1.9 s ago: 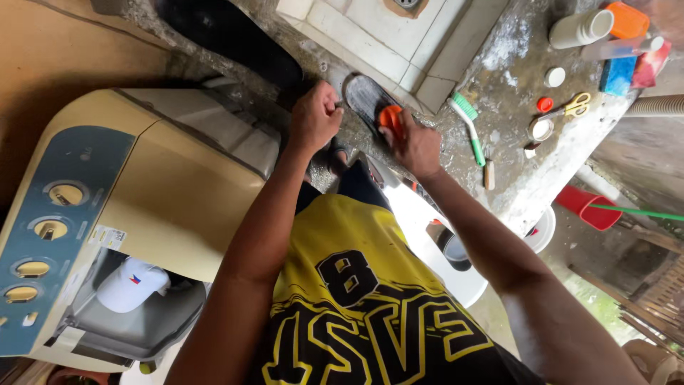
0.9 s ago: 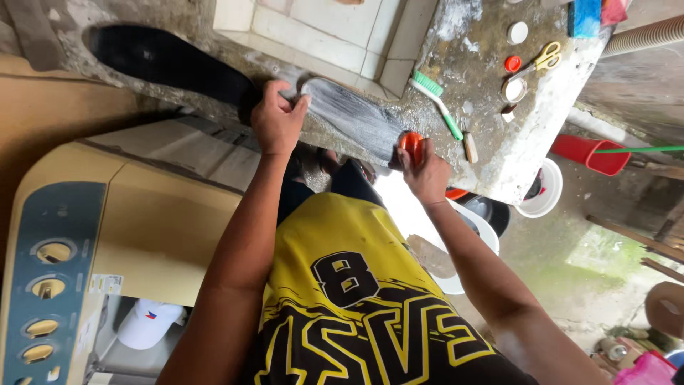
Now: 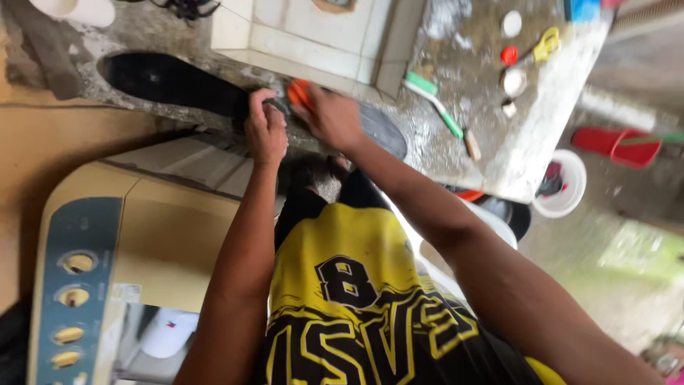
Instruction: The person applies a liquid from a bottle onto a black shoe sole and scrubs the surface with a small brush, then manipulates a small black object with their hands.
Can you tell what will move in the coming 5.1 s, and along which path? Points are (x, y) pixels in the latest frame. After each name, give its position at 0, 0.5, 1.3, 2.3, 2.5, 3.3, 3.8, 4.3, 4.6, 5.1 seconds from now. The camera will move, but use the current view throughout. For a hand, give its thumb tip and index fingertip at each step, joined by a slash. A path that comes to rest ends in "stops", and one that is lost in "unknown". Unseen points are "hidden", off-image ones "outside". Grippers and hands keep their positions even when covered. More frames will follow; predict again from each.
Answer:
soapy black insole: (361, 123) (352, 113) (338, 117) outside outside (156, 23) stops
black insole: (173, 83) (173, 83) (173, 83) (173, 83) (173, 83) (342, 118) (362, 129) (362, 121) (342, 119) (336, 122)
orange scrub brush: (302, 96) (330, 116) (377, 123) (411, 134) (409, 134) (400, 131) (313, 97) (315, 99) (361, 112) (360, 104)
left hand: (272, 104)/(274, 91) (271, 100)/(272, 89) (295, 102)/(278, 99) (51, 36)/(63, 41) (98, 64)/(94, 73) (303, 123)/(289, 128) (301, 103)/(285, 103) (299, 101)/(286, 103) stops
right hand: (300, 108)/(313, 87) (318, 127)/(331, 106) (370, 129)/(388, 120) (408, 122)/(413, 128) (405, 122)/(410, 128) (389, 136)/(407, 133) (314, 115)/(329, 101) (315, 116)/(333, 106) (349, 120)/(362, 109) (355, 118)/(367, 106)

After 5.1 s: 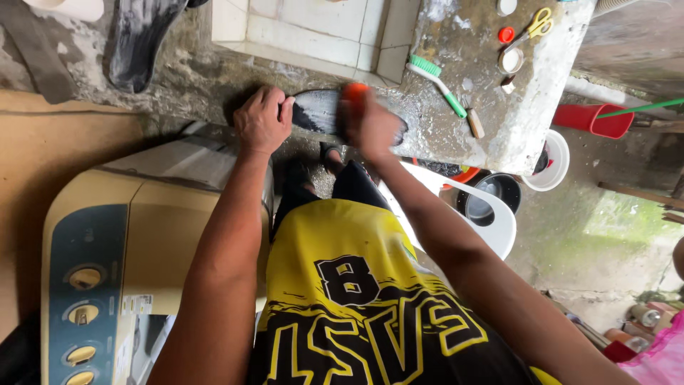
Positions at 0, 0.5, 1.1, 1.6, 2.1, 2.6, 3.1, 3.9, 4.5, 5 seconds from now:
black insole: (340, 114) (353, 118) (390, 109) (360, 122) (367, 108) (388, 121) (389, 117) (314, 73) (350, 117) (319, 135)
orange scrub brush: (356, 98) (340, 95) (324, 86) (319, 101) (332, 90) (347, 108) (441, 144) (428, 134) (289, 109) (330, 105)
left hand: (291, 97)/(279, 103) (294, 100)/(286, 103) (300, 93)/(289, 102) (269, 111)/(261, 122) (281, 101)/(271, 110) (308, 101)/(297, 107) (359, 111)/(360, 97) (266, 60)/(264, 68) (289, 124)/(261, 116) (282, 135)/(263, 132)
right hand: (351, 112)/(363, 100) (339, 107)/(349, 101) (320, 104)/(333, 90) (325, 121)/(330, 101) (334, 110)/(339, 91) (348, 121)/(353, 112) (448, 130)/(444, 138) (429, 120)/(431, 127) (291, 119)/(308, 99) (325, 115)/(342, 108)

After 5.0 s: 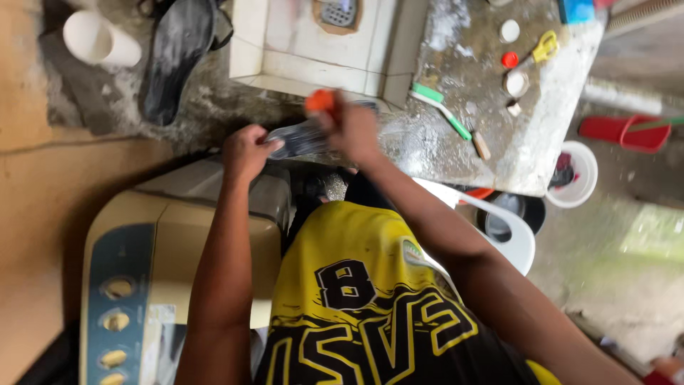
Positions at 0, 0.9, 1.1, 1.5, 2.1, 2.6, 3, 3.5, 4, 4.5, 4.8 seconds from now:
black insole: (312, 134) (300, 118) (316, 110) (306, 118) (304, 123) (284, 118) (160, 87) (166, 86) stops
orange scrub brush: (321, 104) (353, 84) (259, 109) (274, 114) (361, 71) (362, 93) (378, 99) (408, 106) (407, 122) stops
left hand: (281, 137)/(263, 136) (268, 129)/(242, 126) (266, 127)/(241, 128) (259, 132)/(235, 136) (259, 129)/(232, 140) (222, 134)/(215, 137) (114, 146)/(124, 151) (262, 82)/(251, 81) (269, 81)/(257, 85) (262, 82)/(253, 89) (257, 80)/(246, 85)
right hand: (316, 115)/(333, 106) (333, 95)/(350, 80) (267, 125)/(274, 98) (274, 126)/(274, 104) (348, 80)/(367, 69) (353, 92)/(369, 82) (373, 107)/(384, 94) (402, 118)/(418, 99) (484, 67)/(487, 72) outside outside

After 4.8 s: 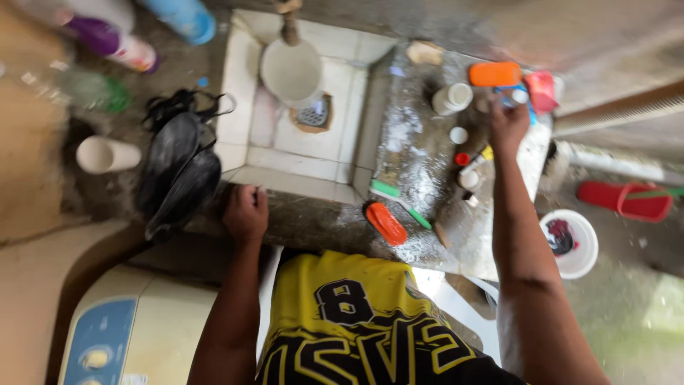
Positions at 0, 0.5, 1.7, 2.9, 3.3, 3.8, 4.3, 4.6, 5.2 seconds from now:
small clear plastic bottle: (500, 101) (420, 171) (400, 192) (402, 163) (401, 163) (402, 164) (407, 161) stops
small white bottle cap: (518, 97) (437, 176) (375, 202) (390, 179) (388, 179) stops
left hand: (262, 188)/(253, 192) (368, 201)/(365, 173) (365, 210)/(365, 191) (387, 185)/(377, 151) (389, 183)/(377, 151) (390, 182)/(378, 149) (394, 179)/(382, 147) stops
right hand: (494, 98)/(502, 94) (416, 176)/(424, 162) (389, 200)/(391, 176) (407, 167)/(397, 140) (408, 165)/(398, 142) (413, 165)/(399, 141) (419, 157)/(403, 139) stops

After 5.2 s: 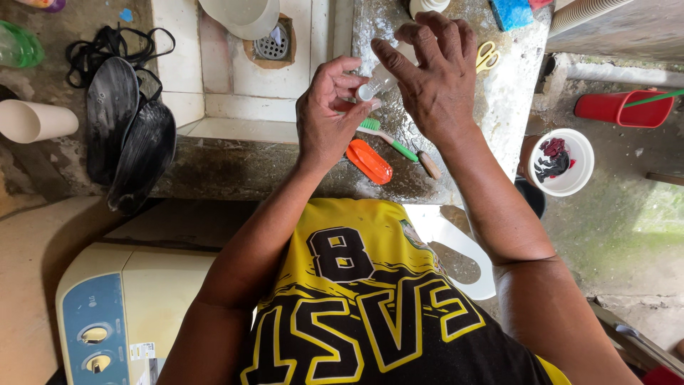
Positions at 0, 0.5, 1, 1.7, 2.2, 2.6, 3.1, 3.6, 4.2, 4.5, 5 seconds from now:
small clear plastic bottle: (385, 73) (384, 73) (386, 71) (388, 71) (388, 70) (389, 68) (390, 65) (396, 67) (495, 17) (493, 16) (499, 1)
small white bottle cap: (364, 93) (365, 92) (365, 91) (366, 91) (366, 91) (368, 90) (369, 90) (371, 89) (344, 100) (344, 101) (358, 105)
left hand: (373, 100)/(356, 61) (374, 100)/(355, 62) (375, 100)/(356, 62) (376, 100)/(359, 62) (377, 100)/(361, 62) (377, 99)/(361, 62) (378, 99)/(362, 62) (381, 98)/(365, 61) (355, 108)/(337, 77) (354, 108)/(336, 76) (366, 111)/(355, 79)
right hand: (406, 66)/(380, 45) (407, 71)/(379, 46) (407, 70)/(380, 45) (411, 68)/(383, 46) (411, 75)/(383, 48) (413, 69)/(384, 47) (408, 66)/(384, 46) (396, 77)/(386, 48) (471, 22)/(480, 17) (467, 25)/(486, 8) (379, 97)/(358, 99)

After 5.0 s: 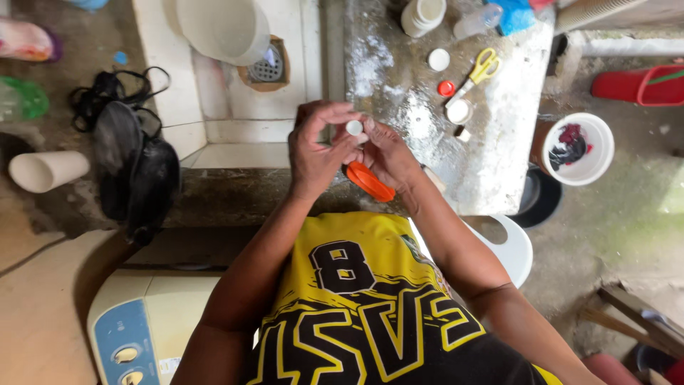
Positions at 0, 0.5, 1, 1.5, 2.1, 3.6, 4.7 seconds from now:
bunch of black shoelaces: (112, 94) (112, 94) (124, 78) outside (232, 129) (250, 18) (251, 121)
left hand: (361, 135)/(347, 106) (239, 102)/(204, 76) (129, 90)/(103, 83) outside (237, 137)/(218, 124) (248, 14)/outside (248, 132)/(234, 130)
right hand: (374, 118)/(354, 120) (368, 124)/(351, 125) (374, 129)/(360, 123) (366, 134)/(352, 130) (370, 134)/(356, 130) (373, 128)/(361, 124) (370, 124)/(359, 119)

